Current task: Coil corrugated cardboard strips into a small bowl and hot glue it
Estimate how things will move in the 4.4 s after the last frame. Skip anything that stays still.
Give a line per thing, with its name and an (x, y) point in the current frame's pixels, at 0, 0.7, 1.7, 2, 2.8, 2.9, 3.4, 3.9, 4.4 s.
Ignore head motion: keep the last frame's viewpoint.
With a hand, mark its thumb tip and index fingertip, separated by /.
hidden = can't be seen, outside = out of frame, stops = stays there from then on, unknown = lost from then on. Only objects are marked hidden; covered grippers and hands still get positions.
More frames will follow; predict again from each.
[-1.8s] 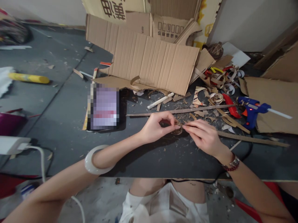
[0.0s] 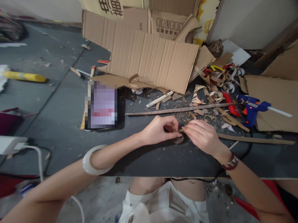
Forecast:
corrugated cardboard coil: (178, 138) (178, 131) (183, 133) (183, 130) (179, 126) (179, 126) (178, 133) (180, 130) (179, 130)
long corrugated cardboard strip: (237, 138) (234, 137) (239, 145) (238, 143) (236, 135) (235, 135) (232, 132) (232, 133) (230, 135)
left hand: (182, 136)/(176, 131) (180, 130)/(175, 127) (179, 138)/(178, 135) (180, 137)/(182, 127) (183, 134)/(183, 124) (182, 134)/(183, 124) (179, 140)/(183, 131) (182, 139)/(183, 127) (180, 138)/(185, 127)
right hand: (187, 132)/(182, 131) (188, 129)/(185, 120) (189, 137)/(196, 139) (187, 134)/(193, 135) (184, 134)/(185, 134) (184, 134)/(185, 132) (182, 140)/(179, 128) (181, 139)/(184, 128) (184, 137)/(179, 121)

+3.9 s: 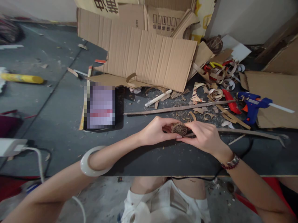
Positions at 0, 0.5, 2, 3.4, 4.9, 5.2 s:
long corrugated cardboard strip: (232, 131) (230, 133) (228, 133) (226, 134) (225, 134) (224, 136)
right hand: (180, 138)/(184, 127) (183, 136)/(178, 120) (184, 134)/(179, 119) (184, 135)/(179, 120) (181, 137)/(188, 130) (181, 135)/(184, 120)

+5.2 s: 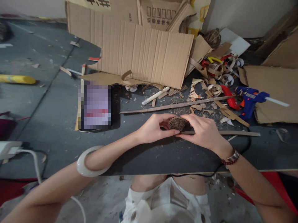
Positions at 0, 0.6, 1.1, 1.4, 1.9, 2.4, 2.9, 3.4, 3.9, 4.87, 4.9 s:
corrugated cardboard coil: (176, 124) (179, 126) (177, 124) (177, 128) (181, 128) (177, 123) (177, 123) (173, 114) (175, 123) stops
left hand: (180, 134)/(181, 122) (180, 138)/(183, 121) (179, 133)/(182, 119) (178, 135)/(182, 124) (182, 138)/(182, 124) (177, 131)/(181, 120) (177, 131)/(181, 120) (177, 120)/(177, 112) (176, 129)/(182, 119) (179, 131)/(182, 119) (179, 131)/(182, 119)
right hand: (179, 133)/(182, 117) (181, 131)/(182, 118) (179, 133)/(180, 115) (182, 133)/(177, 119) (178, 134)/(186, 124) (182, 132)/(178, 113) (182, 132)/(178, 114) (183, 130)/(177, 114) (182, 131)/(179, 112) stops

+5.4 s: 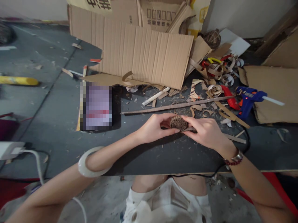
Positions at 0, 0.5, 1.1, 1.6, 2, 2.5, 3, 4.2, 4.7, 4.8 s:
long corrugated cardboard strip: (226, 136) (223, 132) (225, 132) (222, 131) (220, 128) (220, 125) (218, 121) (218, 123) (192, 131) (191, 131)
left hand: (179, 133)/(181, 119) (180, 133)/(182, 123) (179, 134)/(182, 121) (180, 134)/(181, 121) (178, 135)/(183, 121) (182, 138)/(183, 122) (180, 136)/(180, 127) (179, 136)/(181, 126) (182, 136)/(182, 122) (181, 133)/(181, 121)
right hand: (185, 130)/(182, 118) (181, 133)/(186, 123) (185, 130)/(182, 117) (179, 134)/(182, 118) (182, 132)/(177, 115) (181, 132)/(185, 119) (184, 131)/(178, 114) (183, 132)/(178, 115) (180, 133)/(186, 119) (180, 133)/(184, 117)

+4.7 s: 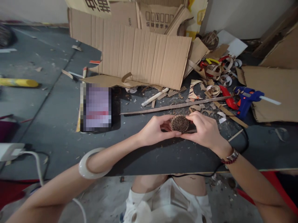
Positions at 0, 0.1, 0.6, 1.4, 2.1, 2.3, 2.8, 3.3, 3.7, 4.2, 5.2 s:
corrugated cardboard coil: (180, 124) (178, 123) (176, 122) (176, 119) (181, 124) (179, 123) (177, 131) (177, 122) (176, 134) (181, 127) (180, 131)
long corrugated cardboard strip: (191, 131) (189, 131) (187, 128) (188, 126) (191, 132) (189, 132) (191, 136) (189, 132) (193, 138) (194, 136) (188, 141)
left hand: (181, 136)/(181, 122) (180, 133)/(180, 122) (177, 133)/(178, 124) (178, 129)/(178, 119) (180, 134)/(180, 120) (179, 133)/(179, 122) (175, 139)/(181, 128) (178, 134)/(180, 119) (174, 146)/(182, 134) (177, 141)/(181, 124) (178, 149)/(184, 126)
right hand: (179, 133)/(185, 119) (179, 133)/(183, 117) (182, 131)/(179, 112) (183, 128)/(182, 112) (177, 135)/(187, 121) (177, 135)/(185, 118) (179, 144)/(178, 118) (178, 135)/(182, 116) (180, 152)/(178, 121) (179, 142)/(182, 119) (179, 147)/(180, 124)

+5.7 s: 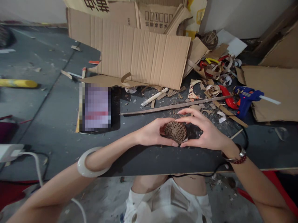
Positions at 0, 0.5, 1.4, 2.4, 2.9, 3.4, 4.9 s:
corrugated cardboard coil: (176, 132) (180, 125) (183, 119) stops
long corrugated cardboard strip: (177, 106) (177, 106) (181, 106) (184, 99) (193, 87) (193, 81) (199, 81)
left hand: (177, 146)/(183, 128) (178, 142)/(180, 118) (175, 125)/(178, 119) (175, 126)/(180, 121) (175, 126)/(179, 121) (174, 125)/(178, 120) (173, 123)/(175, 120)
right hand: (181, 146)/(176, 122) (178, 136)/(183, 118) (195, 110)/(187, 104) (192, 98)/(187, 97) (176, 104)/(171, 104) (180, 97)/(173, 96) (236, 109)/(241, 116)

